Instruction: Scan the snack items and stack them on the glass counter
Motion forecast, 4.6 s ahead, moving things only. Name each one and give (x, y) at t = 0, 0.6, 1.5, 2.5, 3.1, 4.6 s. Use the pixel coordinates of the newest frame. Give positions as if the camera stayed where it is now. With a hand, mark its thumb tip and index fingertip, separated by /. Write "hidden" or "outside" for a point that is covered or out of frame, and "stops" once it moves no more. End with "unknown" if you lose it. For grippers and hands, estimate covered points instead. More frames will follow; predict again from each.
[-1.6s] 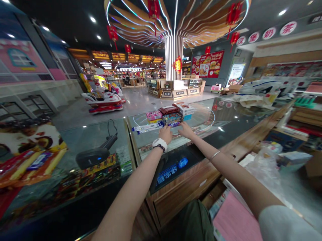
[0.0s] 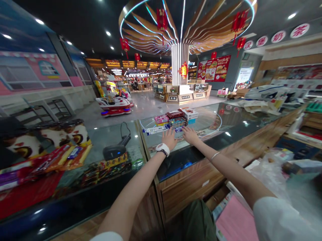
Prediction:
purple candy stick: (74, 153) (74, 153) hidden (80, 159) (80, 159) (122, 139)
left hand: (176, 138)/(175, 129) (145, 157)/(145, 145) (77, 165)/(77, 155) (77, 166)/(78, 158) (75, 167)/(79, 161) (116, 143)/(119, 138)
right hand: (183, 134)/(180, 129) (150, 148)/(144, 138) (86, 162)/(77, 153) (88, 159)/(82, 153) (89, 159)/(82, 154) (128, 139)/(125, 137)

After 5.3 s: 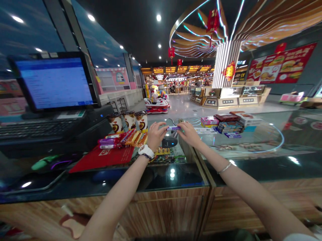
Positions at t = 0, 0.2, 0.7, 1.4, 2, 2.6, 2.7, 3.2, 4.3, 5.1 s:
purple candy stick: (174, 129) (173, 129) (173, 128) (163, 127) (162, 127) (159, 127) (159, 127) (159, 127) (162, 126) (166, 128)
black handheld barcode scanner: (170, 141) (170, 141) (170, 141) (171, 142) (171, 137) (173, 131) (173, 132) (173, 131) (169, 145) (168, 144)
left hand: (167, 130)/(169, 127) (168, 130)/(169, 128) (166, 130)/(167, 129) (159, 129)/(160, 128) (157, 129)/(159, 128) (155, 130)/(157, 129) (154, 130)/(157, 129) (153, 130)/(156, 129) (156, 130)/(158, 129) (161, 130)/(161, 130)
right hand: (178, 131)/(175, 127) (179, 130)/(176, 128) (181, 131)/(177, 125) (179, 143)/(169, 138) (174, 144)/(169, 136) (176, 138)/(176, 135) (176, 138)/(176, 135) (176, 138)/(177, 134) (178, 146)/(168, 141) (178, 135)/(173, 128)

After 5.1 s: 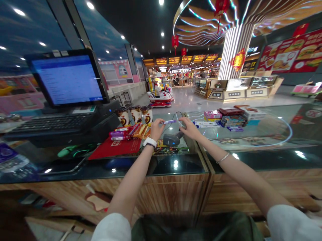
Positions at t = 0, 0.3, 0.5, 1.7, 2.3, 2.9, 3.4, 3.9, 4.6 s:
purple candy stick: (170, 122) (176, 122) (182, 121) (236, 121) (236, 121) (235, 123) (235, 125) (233, 127) (237, 130)
left hand: (165, 124)/(165, 123) (170, 124)/(171, 123) (176, 122)/(177, 121) (232, 125)/(232, 124) (228, 129)/(233, 123) (229, 130)/(231, 126) (230, 131)/(232, 127) (229, 131)/(230, 128) (208, 135)/(209, 125)
right hand: (180, 128)/(176, 121) (179, 124)/(176, 117) (185, 123)/(182, 120) (242, 124)/(239, 120) (243, 129)/(238, 124) (243, 129)/(238, 123) (242, 130)/(237, 125) (242, 130)/(236, 128) (215, 136)/(210, 121)

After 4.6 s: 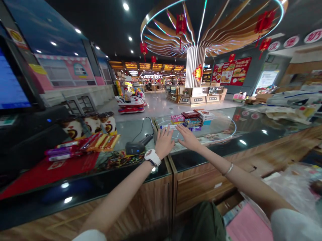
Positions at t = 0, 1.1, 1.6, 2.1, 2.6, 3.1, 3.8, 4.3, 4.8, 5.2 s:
orange snack bar: (113, 142) (113, 142) (113, 142) (118, 142) (125, 138) (141, 128) (148, 129) stops
left hand: (172, 140)/(173, 130) (119, 143)/(116, 135) (123, 148)/(117, 142) (121, 149)/(121, 145) (126, 143)/(130, 137) (138, 132)/(144, 126) (144, 132)/(149, 127) (141, 132)/(146, 127) stops
right hand: (180, 140)/(174, 127) (123, 137)/(116, 129) (126, 145)/(114, 140) (127, 145)/(120, 143) (133, 139)/(127, 135) (146, 130)/(142, 124) (151, 132)/(147, 126) (154, 126)/(154, 125) stops

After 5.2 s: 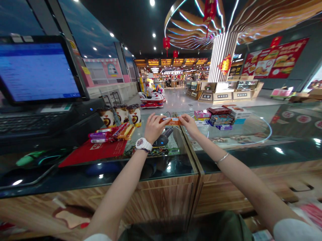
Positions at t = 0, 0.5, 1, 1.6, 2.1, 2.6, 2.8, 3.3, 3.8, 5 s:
black handheld barcode scanner: (162, 140) (162, 140) (162, 140) (160, 140) (164, 140) (183, 109) (189, 109) (177, 118) (174, 121) (169, 124)
orange snack bar: (172, 122) (171, 120) (172, 119) (159, 118) (159, 119) (156, 118) (156, 119) (154, 121) stops
left hand: (163, 125)/(170, 120) (164, 124)/(167, 118) (163, 125)/(169, 119) (154, 122)/(155, 115) (154, 124)/(156, 117) (151, 123)/(152, 116) (151, 124)/(152, 117) (149, 125)/(150, 119) (147, 127)/(150, 120) (147, 127)/(151, 121)
right hand: (178, 118)/(179, 120) (179, 118)/(181, 120) (180, 118)/(181, 119) (173, 138)/(160, 132) (173, 139)/(162, 136) (179, 120)/(178, 116) (182, 114)/(184, 118) (177, 125)/(181, 128) (175, 128)/(176, 128) (173, 134)/(169, 126)

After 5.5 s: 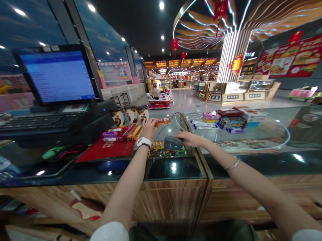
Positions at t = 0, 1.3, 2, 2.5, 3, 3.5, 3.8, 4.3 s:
orange snack bar: (162, 122) (216, 122) (218, 127) (217, 126) (213, 129) stops
left hand: (156, 126)/(160, 121) (203, 126)/(207, 121) (206, 133)/(208, 129) (210, 135)/(208, 128) (211, 135)/(208, 128) (200, 132)/(201, 124) (173, 132)/(173, 125) (141, 132)/(141, 126)
right hand: (182, 143)/(172, 139) (213, 127)/(209, 121) (218, 136)/(214, 130) (214, 135)/(212, 128) (215, 135)/(214, 126) (206, 137)/(202, 124) (182, 140)/(177, 127) (150, 139)/(142, 128)

